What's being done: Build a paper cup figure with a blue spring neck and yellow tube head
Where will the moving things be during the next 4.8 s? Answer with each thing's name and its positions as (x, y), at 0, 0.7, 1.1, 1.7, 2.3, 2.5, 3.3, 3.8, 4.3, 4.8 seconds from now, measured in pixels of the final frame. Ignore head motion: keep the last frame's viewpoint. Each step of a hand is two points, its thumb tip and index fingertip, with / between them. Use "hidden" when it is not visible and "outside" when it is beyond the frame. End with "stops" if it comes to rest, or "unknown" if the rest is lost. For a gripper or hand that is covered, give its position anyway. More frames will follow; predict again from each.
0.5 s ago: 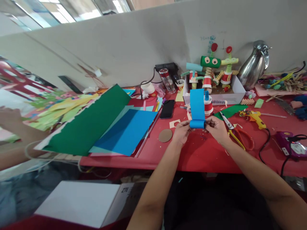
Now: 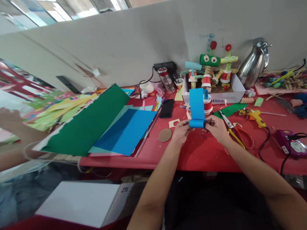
rolled blue paper tube: (197, 122) (195, 122) (189, 119) (195, 127) (197, 130) (197, 130) (196, 130) (196, 130) (197, 131) (190, 134)
yellow-handled scissors: (231, 130) (230, 130) (236, 128) (229, 140) (223, 140) (222, 140) (217, 141) (216, 140) (215, 141) (216, 147)
left hand: (197, 123)/(192, 123) (193, 122)/(190, 122) (186, 120)/(184, 119) (191, 126)/(190, 126) (193, 128)/(193, 127) (193, 127)/(193, 127) (193, 127)/(192, 127) (193, 128)/(192, 127) (193, 128)/(193, 127) (189, 130)/(187, 130)
right hand: (203, 125)/(205, 123) (234, 139)/(232, 131) (241, 136)/(241, 124) (239, 156)/(228, 135) (228, 151)/(222, 135) (229, 151)/(222, 135) (223, 147)/(223, 138) (224, 147)/(223, 137) (224, 146)/(222, 137) (226, 149)/(223, 143)

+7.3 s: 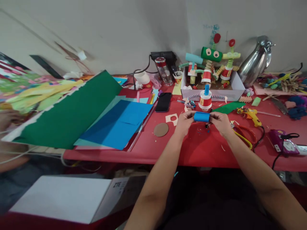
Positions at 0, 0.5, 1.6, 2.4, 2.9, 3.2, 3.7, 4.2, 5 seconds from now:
yellow hot glue gun: (251, 115) (251, 115) (251, 115) (255, 112) (234, 121) (226, 119) (219, 117) (223, 115) (234, 112)
left hand: (198, 117)/(199, 115) (197, 118)/(198, 116) (195, 118)/(194, 116) (188, 115)/(192, 113) (191, 116)/(196, 114) (192, 116)/(197, 115) (193, 116)/(197, 115) (192, 116)/(197, 115) (190, 116)/(195, 113)
right hand: (206, 117)/(205, 119) (206, 119)/(202, 119) (206, 116)/(205, 116) (251, 119)/(252, 118) (231, 124)/(231, 124) (221, 126)/(225, 125) (216, 124)/(220, 124) (219, 121)/(224, 122) (228, 118)/(234, 119)

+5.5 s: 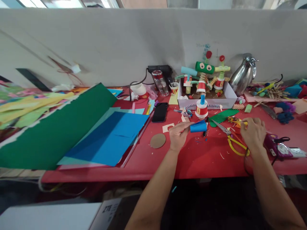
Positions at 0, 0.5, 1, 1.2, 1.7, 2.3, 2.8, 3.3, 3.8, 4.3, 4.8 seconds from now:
rolled blue paper tube: (199, 127) (198, 125) (198, 128) (198, 128) (202, 129) (203, 129) (202, 130) (195, 131) (198, 133) (197, 134) (189, 128)
left hand: (189, 124)/(194, 124) (187, 124)/(193, 123) (191, 126)/(194, 123) (190, 126)/(195, 123) (193, 128)/(199, 127) (195, 128)/(200, 129) (193, 128)/(200, 129) (186, 126)/(192, 126) (191, 127)/(196, 130) (191, 128)/(196, 130) (189, 126)/(186, 124)
right hand: (238, 121)/(239, 124) (204, 126)/(203, 130) (204, 128)/(205, 133) (205, 130)/(206, 133) (207, 127)/(210, 130) (208, 127)/(210, 131) (207, 128)/(207, 132) (205, 133)/(205, 129) (207, 132)/(204, 133) (206, 134)/(205, 132) (207, 130)/(207, 131)

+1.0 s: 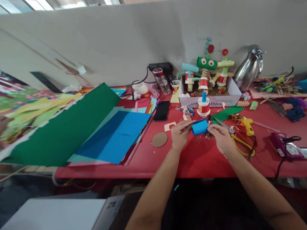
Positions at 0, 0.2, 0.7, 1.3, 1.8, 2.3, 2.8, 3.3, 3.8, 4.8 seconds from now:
rolled blue paper tube: (200, 127) (200, 128) (204, 128) (205, 128) (204, 129) (196, 131) (200, 133) (199, 133) (191, 127) (200, 134)
left hand: (193, 125)/(196, 122) (192, 125)/(196, 122) (195, 127)/(201, 126) (196, 128)/(202, 128) (195, 128)/(201, 129) (188, 125)/(193, 125) (192, 126)/(197, 129) (192, 127)/(198, 129) (190, 125)/(188, 123) (192, 132)/(198, 129)
right hand: (206, 128)/(207, 132) (206, 129)/(208, 132) (209, 126)/(213, 130) (210, 126)/(213, 130) (209, 127)/(209, 132) (207, 133)/(207, 128) (209, 132)/(206, 132) stops

